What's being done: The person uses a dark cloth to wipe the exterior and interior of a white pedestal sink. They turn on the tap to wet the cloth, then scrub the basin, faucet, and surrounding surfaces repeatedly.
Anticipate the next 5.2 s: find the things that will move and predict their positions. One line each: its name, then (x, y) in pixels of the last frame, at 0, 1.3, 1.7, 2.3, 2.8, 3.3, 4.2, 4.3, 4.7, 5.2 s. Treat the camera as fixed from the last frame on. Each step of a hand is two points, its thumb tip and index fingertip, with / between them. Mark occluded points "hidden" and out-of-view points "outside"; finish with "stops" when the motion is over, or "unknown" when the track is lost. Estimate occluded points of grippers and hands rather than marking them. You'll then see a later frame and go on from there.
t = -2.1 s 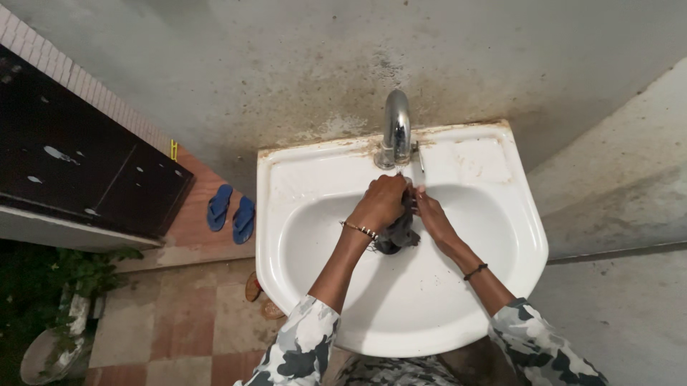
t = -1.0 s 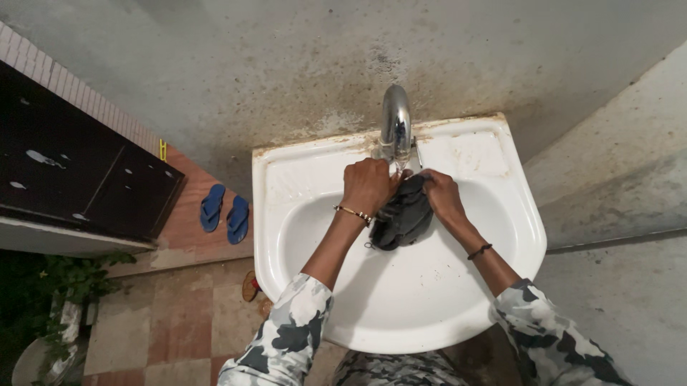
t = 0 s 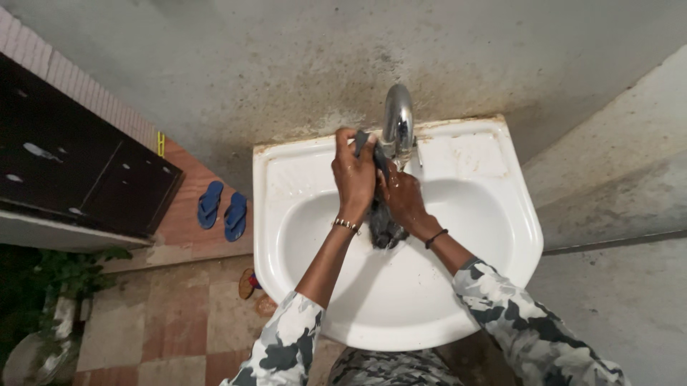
dark grey cloth: (381, 204) (385, 219) (373, 195) (397, 220) (380, 211) (393, 211) (381, 204) (390, 209) (381, 197) (374, 178)
left hand: (374, 136)/(363, 136) (396, 191)/(390, 183) (378, 147)/(373, 160) (405, 207)/(387, 165) (394, 164)/(399, 175) (395, 207)/(374, 190) (393, 176)/(354, 143) (400, 200)/(368, 162) (394, 158)/(388, 157) (372, 130)/(358, 140)
right hand: (381, 176)/(386, 162) (393, 177)/(393, 173) (392, 208)/(392, 193) (395, 173)/(392, 170) (385, 219)/(387, 206) (420, 172)/(411, 166) (408, 175)/(402, 171) (395, 174)/(391, 166) (390, 198)/(397, 179) (386, 196)/(390, 182)

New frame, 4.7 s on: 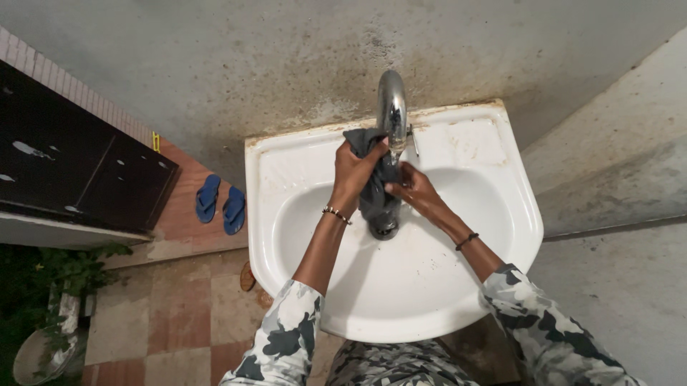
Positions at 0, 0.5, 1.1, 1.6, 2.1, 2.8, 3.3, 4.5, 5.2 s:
dark grey cloth: (375, 184) (366, 165) (377, 176) (366, 176) (388, 172) (411, 176) (382, 181) (393, 194) (393, 187)
left hand: (386, 144)/(381, 143) (362, 114)/(348, 126) (355, 127)/(362, 131) (343, 169)/(333, 169) (411, 195)/(381, 162) (400, 169)/(408, 137) (380, 192)/(376, 159) (415, 206)/(407, 202) (401, 188)/(385, 169)
right hand: (384, 185)/(391, 166) (380, 183)/(385, 168) (384, 202)/(390, 190) (399, 193)/(398, 156) (387, 178)/(387, 141) (404, 194)/(415, 150) (390, 188)/(394, 153) (370, 168)/(364, 162) (389, 156)/(390, 138)

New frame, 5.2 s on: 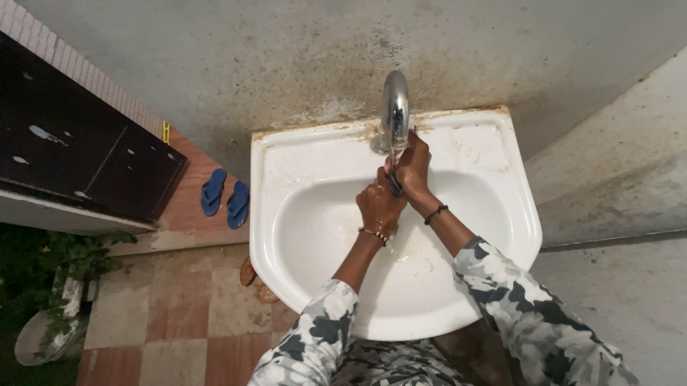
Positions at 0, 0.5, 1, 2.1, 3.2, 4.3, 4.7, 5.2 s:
dark grey cloth: (393, 184) (376, 186) (361, 186) (379, 211) (378, 214) (380, 213) (380, 209) (373, 193)
chrome tap lever: (415, 140) (415, 143) (410, 135) (410, 125) stops
left hand: (401, 186)/(386, 166) (396, 198)/(382, 187) (379, 199)/(373, 196) (394, 229)/(375, 220) (365, 211)/(355, 197) (369, 176)/(365, 178) (373, 193)/(345, 186) (324, 187)/(323, 175)
right hand: (390, 153)/(392, 136) (412, 157)/(411, 163) (398, 123)/(394, 133) (389, 213)/(386, 199) (394, 199)/(398, 192) (387, 217)/(394, 189) (385, 170)/(382, 162) (416, 159)/(410, 165)

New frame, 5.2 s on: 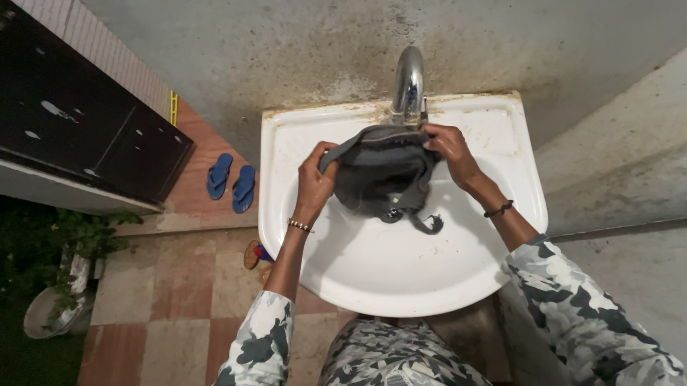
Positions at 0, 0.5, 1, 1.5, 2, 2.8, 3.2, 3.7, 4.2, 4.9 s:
dark grey cloth: (384, 172) (369, 223) (412, 209) (415, 243) (356, 241) (355, 195) (398, 193) (430, 160) (355, 151) (297, 155)
left hand: (337, 163)/(336, 152) (381, 243)/(377, 218) (445, 242)/(433, 204) (417, 277)/(427, 264) (338, 264)/(356, 262) (356, 205)/(361, 193) (407, 203)/(423, 183) (419, 176)/(443, 155) (325, 169)/(343, 139) (305, 191)/(279, 152)
right hand: (428, 139)/(421, 146) (388, 251)/(374, 225) (445, 235)/(432, 207) (435, 283)/(427, 273) (359, 281)/(351, 261) (382, 220)/(370, 206) (431, 214)/(424, 195) (450, 191)/(451, 164) (392, 179)/(368, 158) (315, 169)/(290, 143)

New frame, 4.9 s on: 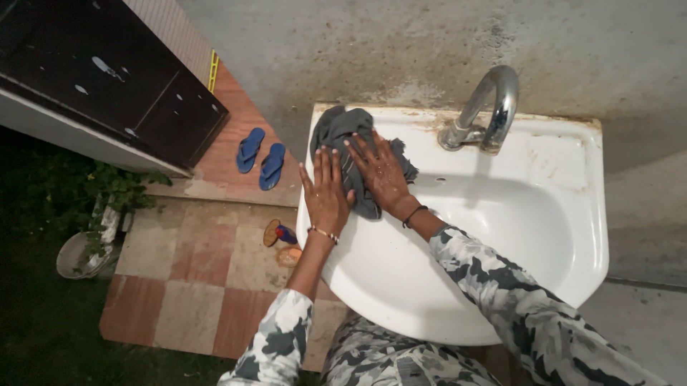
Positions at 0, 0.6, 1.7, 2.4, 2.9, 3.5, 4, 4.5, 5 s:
dark grey cloth: (351, 155) (353, 164) (403, 136) (415, 145) (396, 172) (389, 139) (366, 130) (353, 165) (357, 199)
left hand: (352, 193)/(333, 150) (348, 178)/(337, 157) (401, 166)/(403, 125) (406, 168)/(420, 150) (392, 149)/(381, 134) (394, 177)/(390, 139) (362, 167)/(360, 129) (338, 201)/(355, 174) (351, 237)/(354, 210)
right hand: (366, 172)/(346, 142) (362, 179)/(348, 153) (414, 169)/(409, 135) (434, 175)/(423, 153) (436, 143)/(432, 130) (390, 167)/(391, 132) (360, 164)/(363, 121) (359, 186)/(354, 162) (364, 224)/(360, 195)

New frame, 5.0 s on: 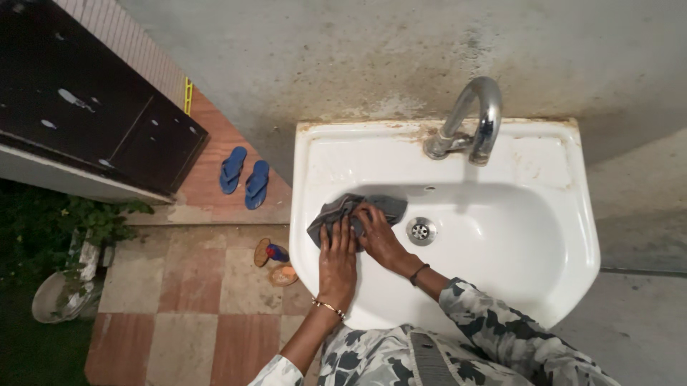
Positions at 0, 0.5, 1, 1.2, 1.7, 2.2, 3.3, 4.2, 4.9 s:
dark grey cloth: (352, 216) (369, 242) (395, 265) (413, 268) (488, 285) (516, 233) (389, 216) (503, 248) (458, 307)
left hand: (350, 256)/(350, 228) (384, 289)/(373, 258) (389, 301)/(394, 274) (406, 310)/(410, 284) (489, 324)/(491, 290) (521, 279)/(527, 241) (376, 231)/(382, 218) (478, 271)/(495, 251) (450, 305)/(461, 297)
right hand: (362, 239)/(354, 212) (382, 262)/(360, 240) (405, 280)/(378, 258) (420, 287)/(397, 266) (482, 276)/(482, 279) (526, 246)/(516, 232) (396, 244)/(386, 217) (507, 263)/(503, 246) (475, 294)/(462, 287)

